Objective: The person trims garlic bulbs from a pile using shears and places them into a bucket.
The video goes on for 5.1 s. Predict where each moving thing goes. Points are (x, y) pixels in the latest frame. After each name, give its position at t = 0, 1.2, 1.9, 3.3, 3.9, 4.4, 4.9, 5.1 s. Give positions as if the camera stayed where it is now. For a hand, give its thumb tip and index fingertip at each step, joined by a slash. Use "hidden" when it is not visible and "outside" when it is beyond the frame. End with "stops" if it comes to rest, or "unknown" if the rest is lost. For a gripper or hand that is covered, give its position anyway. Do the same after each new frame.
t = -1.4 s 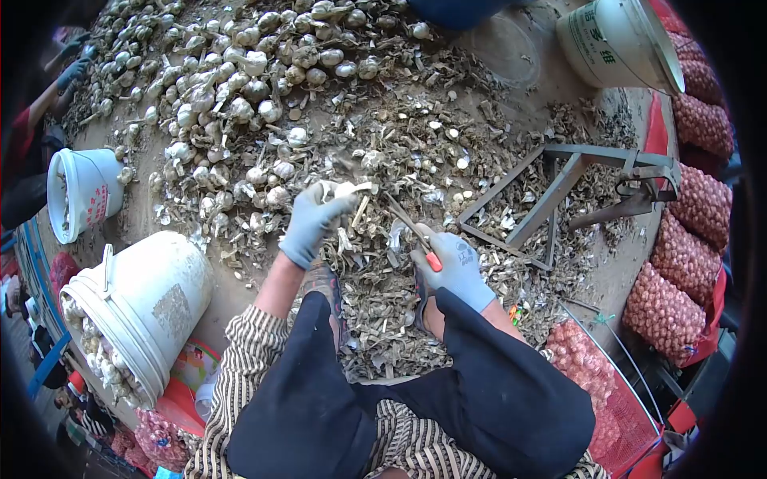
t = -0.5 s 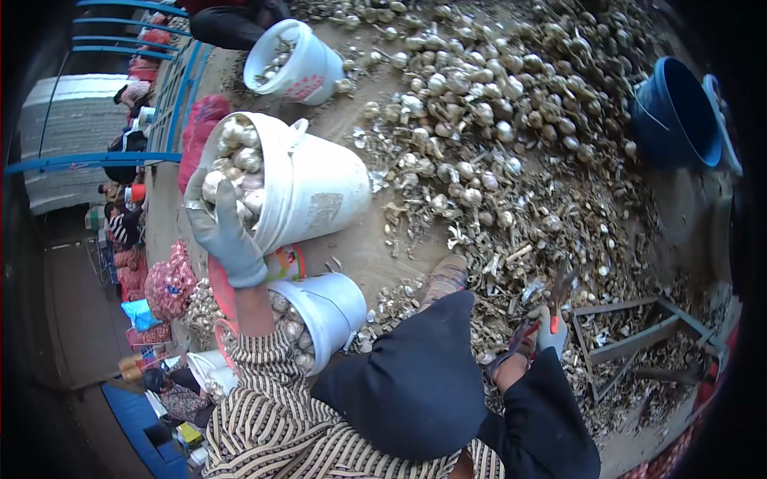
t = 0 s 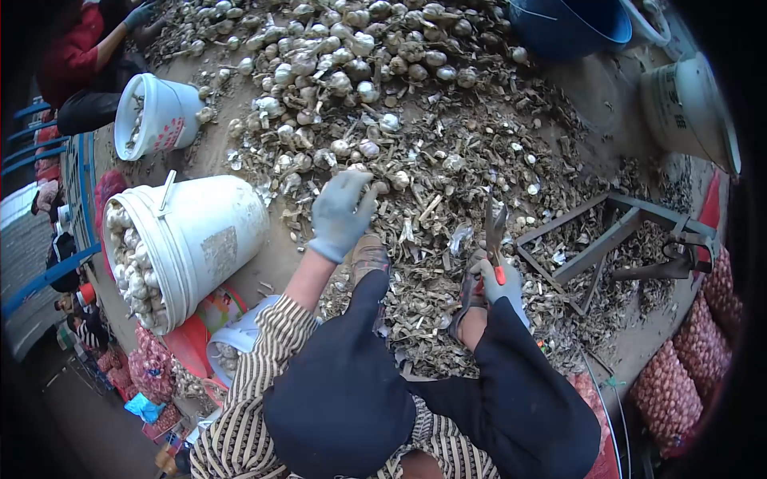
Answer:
red-handled shears: (496, 249) (463, 251) (463, 252) (452, 257) (458, 254) (460, 244) (445, 244) (443, 243)
garlic bulb: (379, 189) (434, 221) (432, 234) (416, 244) (411, 248) (345, 200) (360, 219) (391, 248)
garlic bulb: (400, 180) (400, 180) (400, 180) (422, 236) (418, 225) hidden hidden hidden
garlic bulb: (357, 171) (357, 171) (357, 171) (357, 171) (357, 171) (357, 172) (368, 189) (401, 217)
left hand: (372, 190)/(371, 176) (426, 234)/(437, 204) (429, 249)/(434, 225) (421, 247)/(411, 234) (404, 211)/(429, 219) (355, 176)/(349, 164) (371, 195)/(368, 199) (405, 228)/(396, 227)
right hand: (482, 261)/(480, 255) (455, 266)/(455, 255) (473, 272)/(476, 231) (453, 271)/(459, 243) (449, 263)/(452, 235) (451, 259)/(457, 235) (442, 261)/(451, 237) (442, 257)/(452, 228)

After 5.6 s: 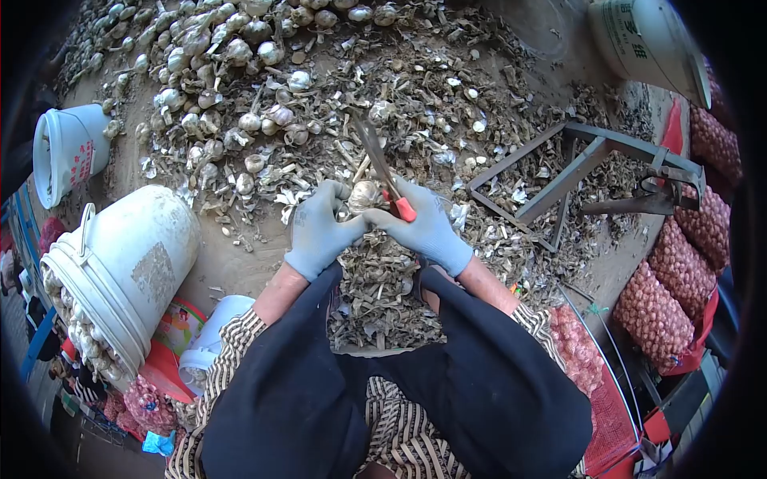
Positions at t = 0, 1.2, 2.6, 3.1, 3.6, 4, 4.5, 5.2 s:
red-handled shears: (388, 180) (407, 190) (419, 202) (386, 202) (385, 198) (382, 210) (399, 197) (390, 196)
garlic bulb: (366, 195) (365, 209) (211, 208) (265, 157) (334, 207) (313, 193) hidden hidden
garlic bulb: (249, 122) (249, 122) (249, 122) (249, 122) (249, 122) (249, 122) (236, 130) (307, 196)
left hand: (367, 216)/(344, 198) (349, 210)/(364, 187) (217, 201)/(208, 184) (273, 156)/(268, 157) (347, 217)/(333, 200) (285, 183)/(318, 190) (278, 132)/(267, 121) (314, 198)/(313, 193)
right hand: (370, 213)/(375, 182) (387, 213)/(393, 173) (409, 220)/(419, 212) (390, 219)/(389, 182) (375, 219)/(376, 203) (378, 223)/(378, 186) (391, 213)/(393, 182) (380, 215)/(382, 194)

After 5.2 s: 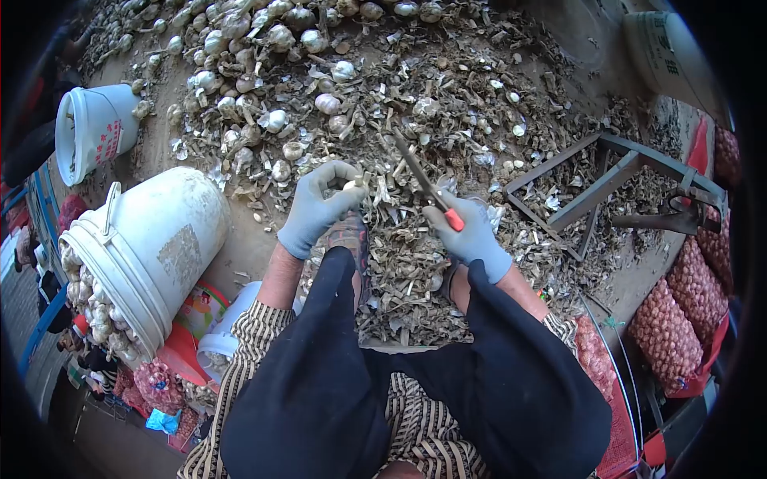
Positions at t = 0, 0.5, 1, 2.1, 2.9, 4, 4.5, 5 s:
red-handled shears: (433, 194) (460, 191) (505, 217) (421, 208) (427, 190) (426, 221) (439, 198) (450, 203)
garlic bulb: (352, 188) (341, 200) (330, 211) (352, 228) (377, 212) (356, 255) (110, 351) hidden
white garlic bulb: (276, 120) (275, 118) (336, 167) (367, 189) (403, 205) (387, 216) (76, 328) hidden
left hand: (358, 190)/(357, 185) (282, 128)/(269, 106) (303, 172)/(343, 166) (346, 200)/(375, 176) (402, 224)/(404, 193) (364, 217)/(387, 229) (87, 332)/(78, 310) (95, 264)/(74, 261)
right hand: (423, 212)/(424, 191) (444, 204)/(444, 198) (471, 229)/(474, 224) (412, 230)/(410, 205) (409, 215)/(405, 197) (439, 240)/(428, 202) (433, 221)/(433, 216) (444, 224)/(447, 218)

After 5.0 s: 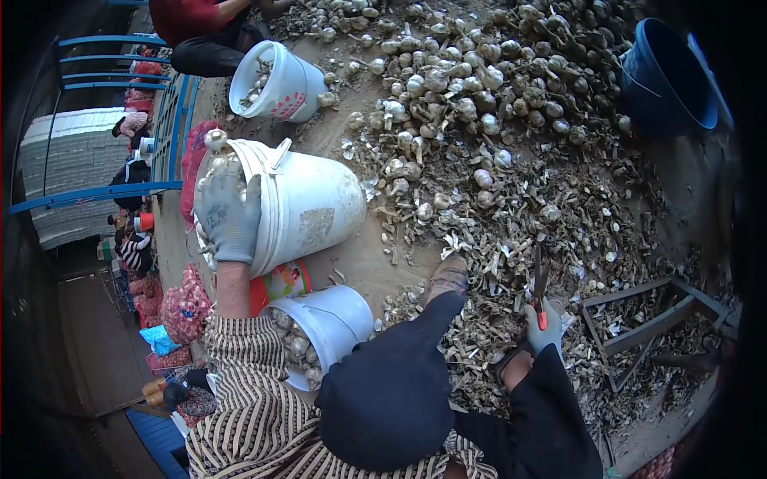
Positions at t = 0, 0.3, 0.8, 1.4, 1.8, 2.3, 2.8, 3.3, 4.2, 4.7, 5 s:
red-handled shears: (539, 293) (546, 287) (569, 308) (567, 315) (561, 308) (569, 299) hidden hidden hidden (565, 476) outside
garlic bulb: (216, 140) (255, 133) (303, 127) (340, 125) (342, 135) (293, 187) (165, 223) (186, 247) (174, 261) (166, 270) (224, 353)
left hand: (259, 180)/(239, 164) (242, 167)/(225, 143) (215, 182)/(181, 169) (343, 128)/(327, 119) (356, 130)/(347, 136) (296, 201)/(302, 158) (174, 223)/(161, 214) (188, 253)/(184, 247) (205, 250)/(202, 251) (162, 280)/(161, 272) (207, 343)/(211, 339)
right hand: (527, 308)/(531, 305) (532, 304)/(537, 296) (551, 322)/(552, 316) (553, 330)/(556, 324) (546, 325)/(548, 323) (550, 304)/(553, 301) (545, 314)/(549, 303) (552, 332)/(556, 318) (599, 415)/(607, 396) outside/(580, 454) outside

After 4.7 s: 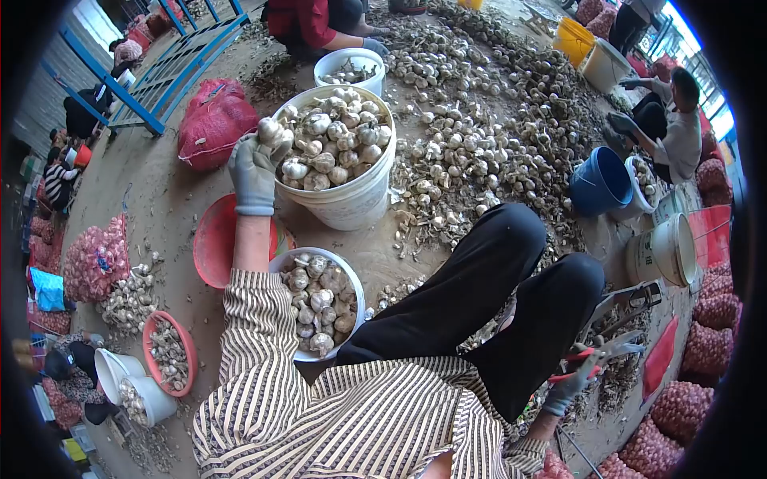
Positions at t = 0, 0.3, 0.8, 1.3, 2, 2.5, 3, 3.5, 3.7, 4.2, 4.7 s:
red-handled shears: (596, 354) (591, 340) (490, 319) (528, 318) (675, 265) (554, 265) (522, 256) (520, 260) (528, 263) (523, 266) (521, 266)
garlic bulb: (271, 132) (382, 218) (466, 293) (459, 290) hidden hidden hidden hidden hidden hidden hidden
pinkish garlic bulb: (482, 211) (482, 211) (482, 211) (482, 211) (482, 211) (483, 211) (510, 242) (504, 238) (485, 228) (477, 223) (497, 229)
brownish garlic bulb: (482, 222) (482, 222) (482, 222) (482, 222) (482, 222) (482, 222) (482, 222) (482, 222) (482, 222) (484, 223) (507, 228)
left hand: (249, 139)/(258, 131) (356, 204)/(384, 194) (486, 319)/(430, 230) (476, 306)/(437, 234) (429, 184)/(430, 169) (489, 217)/(482, 205) (517, 248)/(509, 233) (513, 241)/(505, 234) (493, 231)/(489, 225) (487, 229)/(483, 217) (504, 235)/(511, 223)
right hand: (598, 354)/(595, 338) (574, 355)/(571, 322) (494, 336)/(516, 301) (518, 324)/(530, 302) (672, 264)/(668, 250) (548, 270)/(545, 264) (520, 262)/(523, 254) (519, 266)/(519, 256) (526, 267)/(521, 268) (520, 271)/(524, 262) (521, 276)/(526, 262)

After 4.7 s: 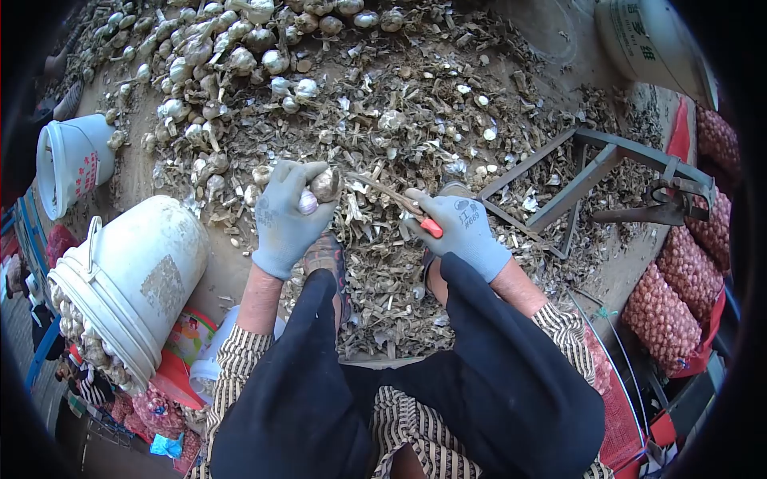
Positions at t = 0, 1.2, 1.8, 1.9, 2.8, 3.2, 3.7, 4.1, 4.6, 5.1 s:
red-handled shears: (406, 206) (399, 201) (396, 200) (396, 199) (410, 212) (430, 189) (448, 177) (463, 192) (474, 208) (438, 194)
pinkish garlic bulb: (307, 202) (341, 226) (335, 222) (337, 226) (343, 236) hidden hidden hidden hidden hidden
brownish garlic bulb: (324, 183) (358, 189) (343, 185) (350, 188) (370, 201) (310, 221) hidden hidden hidden hidden
dirty garlic bulb: (392, 121) (392, 121) (392, 121) (392, 121) (392, 121) (392, 121) (394, 124) (397, 126) (399, 128) (394, 173)
left hand: (328, 195)/(325, 167) (342, 196)/(366, 186) (313, 179)/(343, 180) (319, 180)/(350, 181) (349, 197)/(363, 196) (317, 230)/(319, 206) (75, 366)/(69, 356) (58, 375)/(47, 364) (398, 143)/(397, 114) (411, 186)/(404, 155)
right hand: (413, 226)/(412, 190) (415, 225)/(412, 177) (413, 225)/(409, 178) (413, 225)/(408, 176) (408, 229)/(406, 189) (418, 208)/(413, 188) (440, 198)/(440, 184) (448, 211)/(456, 209) (461, 225)/(473, 189) (446, 221)/(451, 182)

